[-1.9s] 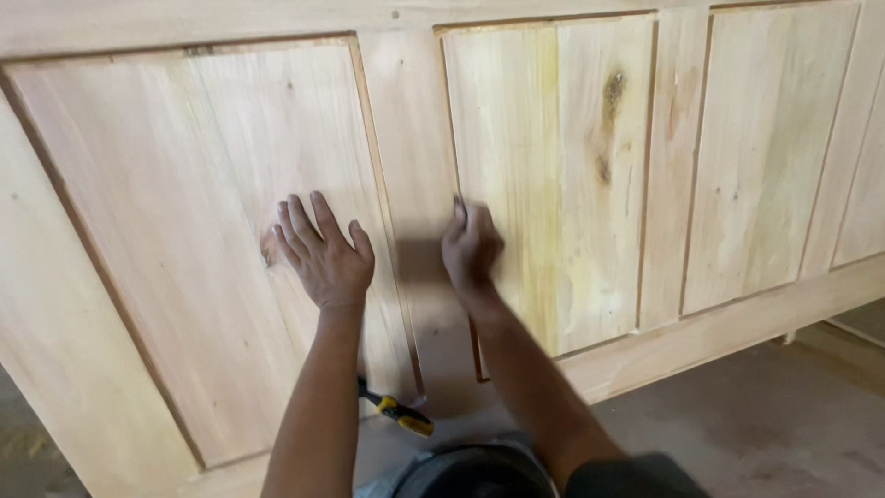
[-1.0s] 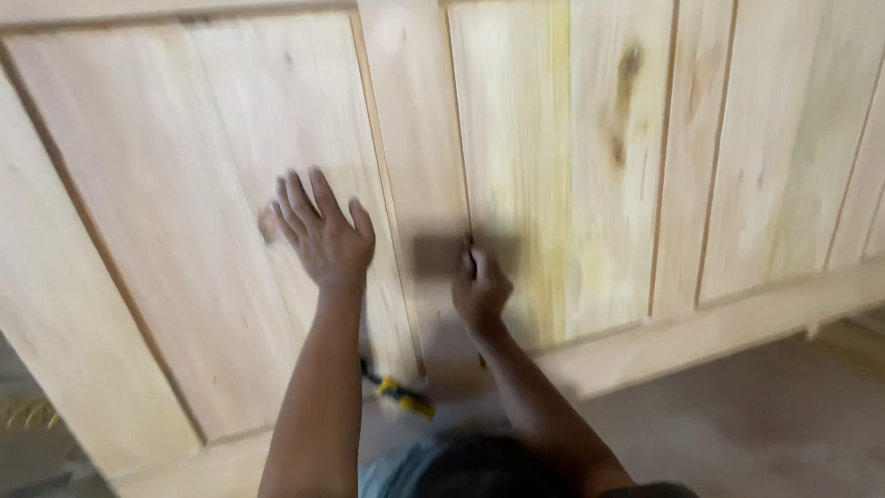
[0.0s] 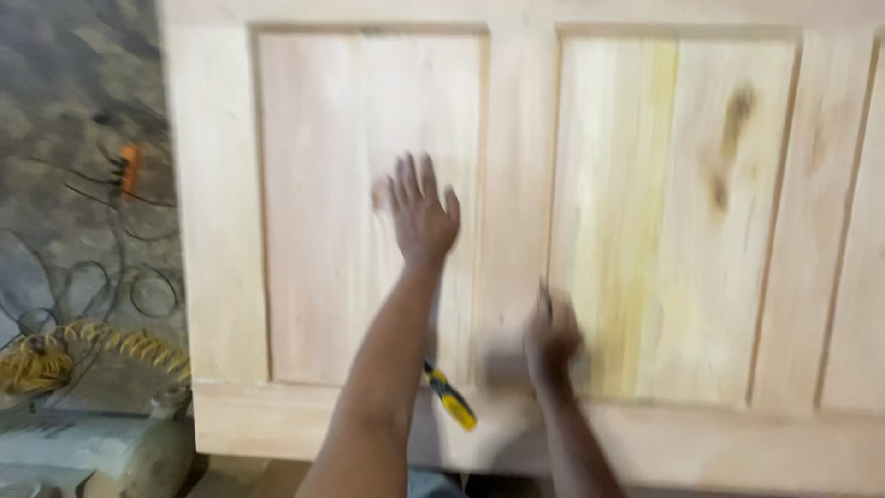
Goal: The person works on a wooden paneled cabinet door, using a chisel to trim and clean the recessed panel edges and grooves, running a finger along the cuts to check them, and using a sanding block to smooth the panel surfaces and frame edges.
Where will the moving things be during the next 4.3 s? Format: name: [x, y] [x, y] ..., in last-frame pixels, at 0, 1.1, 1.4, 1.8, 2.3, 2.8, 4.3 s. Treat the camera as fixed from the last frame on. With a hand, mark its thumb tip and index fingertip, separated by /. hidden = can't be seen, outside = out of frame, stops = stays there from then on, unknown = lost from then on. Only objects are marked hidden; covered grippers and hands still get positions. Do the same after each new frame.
folded brown sandpaper: [545, 297] [567, 72] [564, 149] [560, 197] [551, 277] [603, 391] [590, 380]
left hand: [449, 190]/[422, 154] [453, 205]/[427, 170] [455, 206]/[429, 172] [456, 206]/[430, 172] [456, 199]/[429, 164] [464, 220]/[442, 200] [474, 401]/[445, 419]
right hand: [546, 295]/[547, 290] [562, 85]/[568, 78] [563, 130]/[565, 136] [561, 180]/[560, 179] [549, 268]/[550, 269] [605, 388]/[609, 387] [584, 380]/[601, 380]

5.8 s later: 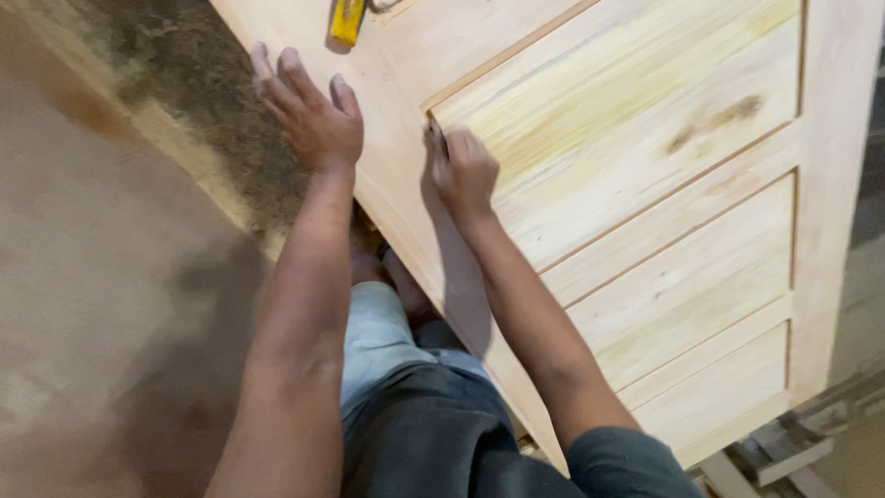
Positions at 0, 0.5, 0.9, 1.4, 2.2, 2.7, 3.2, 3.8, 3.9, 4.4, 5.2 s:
chisel with yellow and black handle: [351, 6] [351, 6] [351, 6] [351, 6] [351, 6] [351, 6] [416, 114] [477, 216] [474, 211] [471, 200] [471, 195]
folded brown sandpaper: [437, 137] [482, 226] [441, 143] [444, 168] [434, 151] [502, 254] stops
left hand: [333, 79]/[285, 48] [325, 79]/[282, 49] [320, 79]/[275, 46] [322, 84]/[277, 51] [320, 81]/[272, 48] [323, 82]/[286, 55] [414, 15]/[406, 41] [456, 207]/[443, 171] [464, 202]/[447, 164] [465, 185]/[453, 169] [452, 185]/[442, 153]
right hand: [429, 135]/[446, 153] [480, 221]/[491, 234] [432, 143]/[443, 154] [437, 165]/[441, 165] [423, 147]/[428, 147] [495, 254]/[503, 259] [487, 110]/[485, 99] [471, 230]/[461, 226] [471, 227]/[461, 223] [495, 235]/[475, 231] [490, 238]/[484, 208]

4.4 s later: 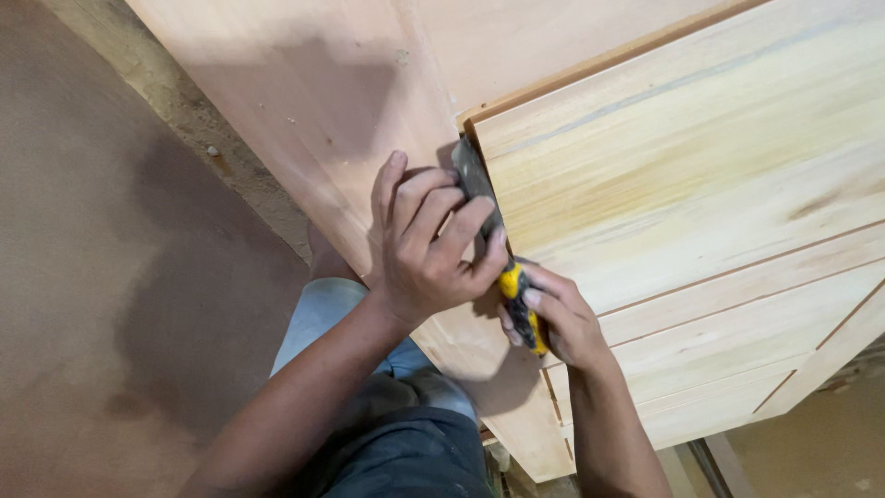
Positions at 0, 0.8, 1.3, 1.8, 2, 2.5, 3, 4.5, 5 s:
chisel with yellow and black handle: [503, 259] [500, 243] [496, 232] [507, 232] [503, 230] [500, 227] [497, 224] [686, 124] [625, 75]
left hand: [499, 227]/[486, 206] [479, 225]/[474, 179] [481, 221]/[478, 176] [484, 222]/[482, 177] [485, 219]/[483, 177] [488, 219]/[482, 173] [492, 222]/[483, 171] [501, 213]/[499, 173] [520, 217]/[504, 144]
right hand: [523, 294]/[494, 272] [512, 283]/[513, 237] [522, 281]/[522, 237] [532, 280]/[532, 236] [531, 280]/[530, 236] [526, 275]/[529, 231] [526, 279]/[530, 236] [680, 108]/[691, 94] [671, 68]/[678, 59]

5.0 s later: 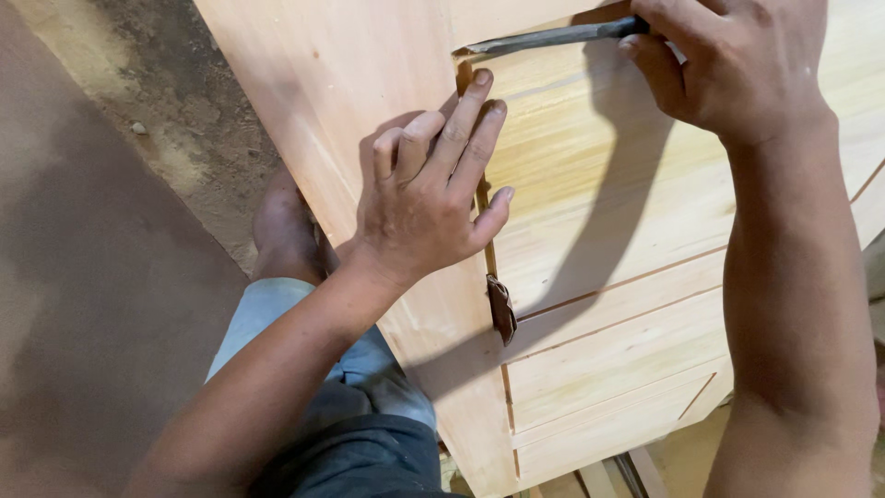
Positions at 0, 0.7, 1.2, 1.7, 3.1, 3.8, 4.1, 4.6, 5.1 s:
chisel with yellow and black handle: [622, 28] [614, 30] [606, 32] [601, 33] [492, 223] [484, 223] [499, 223] [492, 212] [486, 213]
left hand: [502, 187]/[494, 103] [497, 189]/[488, 112] [493, 189]/[486, 113] [495, 187]/[489, 109] [482, 215]/[490, 154] [477, 196]/[490, 155] [477, 191]/[494, 152] [472, 193]/[492, 145] [475, 192]/[490, 144]
right hand: [646, 50]/[654, 40] [642, 40]/[642, 26] [628, 36]/[630, 23] [646, 32]/[640, 24] [491, 238]/[469, 221] [489, 235]/[464, 224] [498, 282]/[519, 230] [495, 273]/[512, 229] [488, 268]/[505, 224]

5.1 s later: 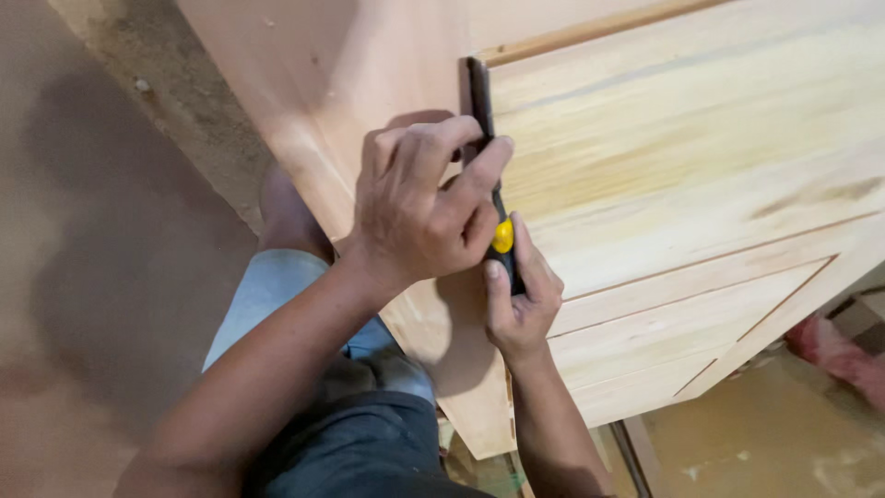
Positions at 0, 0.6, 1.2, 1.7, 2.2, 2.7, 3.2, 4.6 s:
left hand: [487, 190]/[507, 142] [471, 182]/[502, 134] [481, 193]/[510, 150] [485, 194]/[510, 154] [485, 199]/[505, 165] [488, 203]/[509, 162] [488, 202]/[509, 156] [498, 210]/[510, 163]
right hand: [496, 261]/[518, 217] [478, 258]/[505, 214] [504, 263]/[525, 219] [513, 266]/[532, 223] [511, 267]/[531, 226] [515, 267]/[534, 224] [512, 266]/[529, 222] [502, 260]/[522, 216]

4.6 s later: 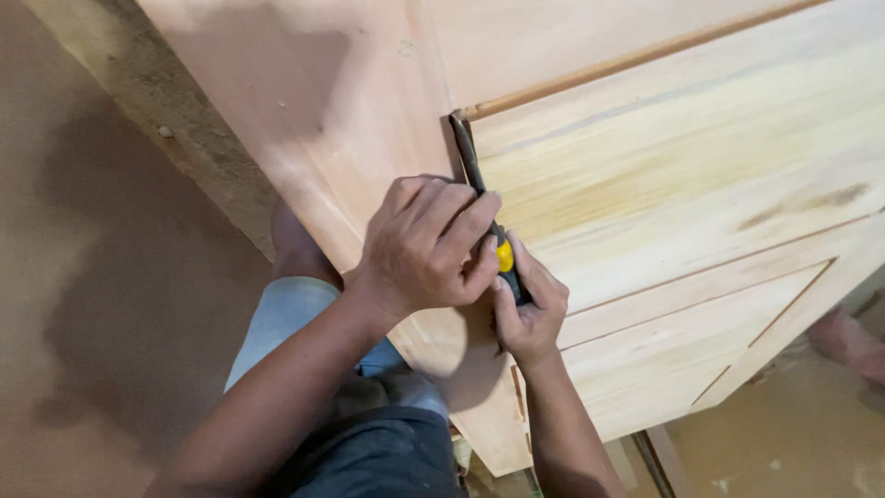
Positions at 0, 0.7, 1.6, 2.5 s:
chisel with yellow and black handle: [495, 232] [491, 281] [622, 231] [642, 258]
folded brown sandpaper: [498, 322] [498, 322] [498, 322] [475, 168]
left hand: [490, 236]/[497, 196] [440, 118]/[455, 113] outside outside
right hand: [499, 278]/[515, 238] [481, 320]/[498, 283] [582, 264]/[618, 256] [471, 170]/[478, 147]

